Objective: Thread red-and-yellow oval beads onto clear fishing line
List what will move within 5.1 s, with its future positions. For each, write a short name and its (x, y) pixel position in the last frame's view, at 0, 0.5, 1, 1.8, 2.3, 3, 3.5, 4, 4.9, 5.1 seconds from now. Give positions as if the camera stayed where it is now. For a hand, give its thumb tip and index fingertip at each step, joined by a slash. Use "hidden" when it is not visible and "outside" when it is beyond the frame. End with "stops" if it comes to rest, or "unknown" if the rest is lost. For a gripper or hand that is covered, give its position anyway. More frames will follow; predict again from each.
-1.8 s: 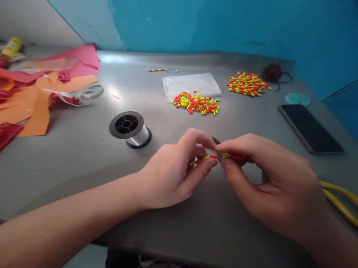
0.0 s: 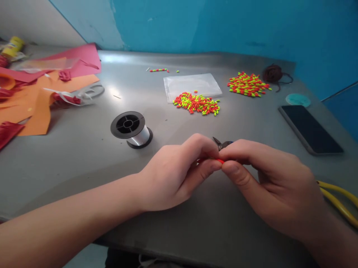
strand of red and yellow beads: (220, 161) (217, 162) (222, 161) (219, 157) (220, 153) (222, 146) (225, 154) (200, 160) (214, 153) (220, 155)
left hand: (219, 166)/(214, 162) (218, 167)/(212, 163) (217, 167)/(214, 170) (213, 185)/(208, 195) (214, 196)/(207, 209) (213, 203)/(208, 217) (222, 178)/(217, 181) (212, 162)/(214, 165) (210, 156)/(215, 154) (209, 156)/(216, 157)
right hand: (222, 166)/(219, 167) (219, 170)/(223, 172) (221, 164)/(221, 168) (222, 157)/(219, 160) (223, 153)/(221, 156) (224, 149)/(221, 147) (222, 158)/(217, 150) (217, 162)/(211, 168) (221, 156)/(218, 161) (221, 157)/(218, 160)

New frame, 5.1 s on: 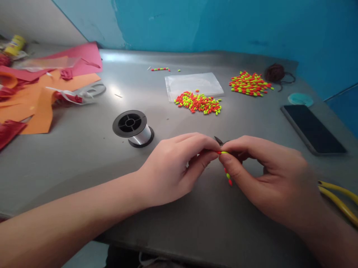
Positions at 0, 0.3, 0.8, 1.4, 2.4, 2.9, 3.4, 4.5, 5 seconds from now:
strand of red and yellow beads: (223, 154) (225, 152) (226, 146) (234, 142) (234, 142) (219, 155) (219, 154) (229, 144) (230, 144)
left hand: (212, 155)/(219, 155) (209, 160)/(216, 164) (206, 184)/(217, 196) (202, 192)/(215, 205) (214, 185)/(223, 191) (213, 158)/(212, 154) (211, 155)/(213, 153) (208, 192)/(215, 202) (207, 191)/(215, 200)
right hand: (223, 156)/(221, 159) (226, 152)/(223, 155) (228, 146)/(224, 144) (230, 145)/(226, 141) (231, 147)/(229, 140) (223, 160)/(214, 157) (223, 154)/(219, 152) (231, 146)/(226, 144) (232, 145)/(227, 143)

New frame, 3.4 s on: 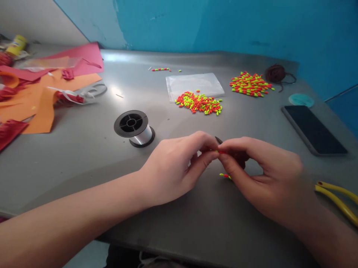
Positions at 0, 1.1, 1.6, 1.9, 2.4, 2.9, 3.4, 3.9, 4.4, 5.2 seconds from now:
strand of red and yellow beads: (220, 155) (231, 144) (232, 145) (235, 148) (218, 169) (220, 168) (234, 155) (242, 138) (242, 137) (223, 155)
left hand: (212, 156)/(215, 154) (210, 192)/(216, 202) (209, 191)/(216, 200) (215, 173)/(227, 177) (215, 154)/(215, 150) (212, 159)/(215, 157) (210, 166)/(217, 170) (204, 181)/(212, 186) (205, 179)/(213, 186) (209, 156)/(216, 158)
right hand: (224, 155)/(220, 153) (232, 146)/(227, 144) (234, 146)/(228, 144) (234, 153)/(228, 141) (225, 162)/(219, 154) (225, 155)/(222, 155) (235, 143)/(233, 141) (237, 140)/(238, 137) (237, 142)/(238, 136) (221, 160)/(218, 162)

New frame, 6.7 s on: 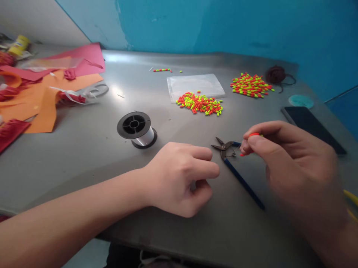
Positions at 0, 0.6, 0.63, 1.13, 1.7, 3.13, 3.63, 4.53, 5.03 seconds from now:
strand of red and yellow beads: (250, 139) (242, 140) (239, 140) (247, 147) (307, 201) (217, 246) hidden hidden hidden
scissors with red and yellow handles: (350, 201) (350, 201) (350, 201) (350, 201) (350, 201) (338, 223) hidden hidden hidden
left hand: (197, 182)/(191, 183) (197, 158)/(206, 158) (195, 155)/(206, 151) (200, 158)/(217, 153) unknown
right hand: (250, 135)/(246, 141) (238, 142)/(234, 143) (237, 143)/(232, 145) (246, 136)/(234, 142) unknown

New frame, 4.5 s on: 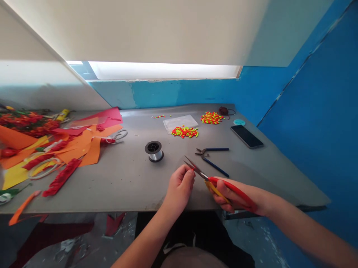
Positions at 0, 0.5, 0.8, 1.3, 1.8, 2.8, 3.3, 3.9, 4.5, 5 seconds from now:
strand of red and yellow beads: (193, 169) (194, 169) hidden hidden hidden (205, 115) hidden hidden hidden hidden
scissors with red and yellow handles: (217, 186) (217, 185) (215, 185) (233, 186) (230, 178) stops
black spool of clear fishing line: (154, 151) (154, 151) (154, 151) (154, 151) (154, 151) (154, 151) (153, 152) (162, 156) (150, 145) (156, 143)
left hand: (197, 167)/(193, 179) (197, 167)/(193, 179) (197, 167)/(193, 179) (194, 165)/(192, 177) (197, 167)/(195, 179) (154, 153)/(143, 140) (156, 151)/(146, 137) (165, 150)/(164, 138) (159, 142)/(152, 134) (161, 141)/(158, 136)
right hand: (214, 179)/(216, 194) (215, 177)/(215, 191) (213, 181)/(214, 191) (233, 193)/(238, 189) (222, 170)/(214, 164) (200, 114)/(200, 109) (210, 117)/(212, 112) (166, 130)/(158, 129) (176, 138)/(177, 145) (204, 144)/(211, 151)

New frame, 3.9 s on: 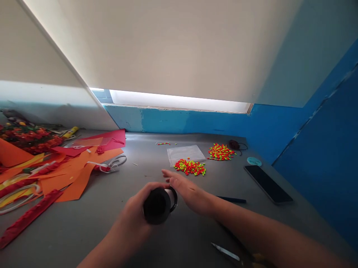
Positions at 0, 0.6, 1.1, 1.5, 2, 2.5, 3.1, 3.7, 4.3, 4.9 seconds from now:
black spool of clear fishing line: (159, 205) (148, 187) (157, 181) (158, 179) (154, 174) (151, 172) (150, 171) (149, 173) (150, 174) (158, 168)
left hand: (164, 210)/(165, 189) (158, 194)/(151, 179) (162, 187)/(159, 178) (162, 185)/(157, 167) (160, 177)/(150, 163) (157, 176)/(146, 162) (156, 176)/(143, 164) (155, 178)/(142, 164) (157, 179)/(142, 164) (162, 174)/(148, 159)
right hand: (169, 179)/(160, 173) (181, 190)/(182, 199) (219, 204)/(229, 217) (223, 199)/(232, 215) (226, 197)/(234, 210) unknown

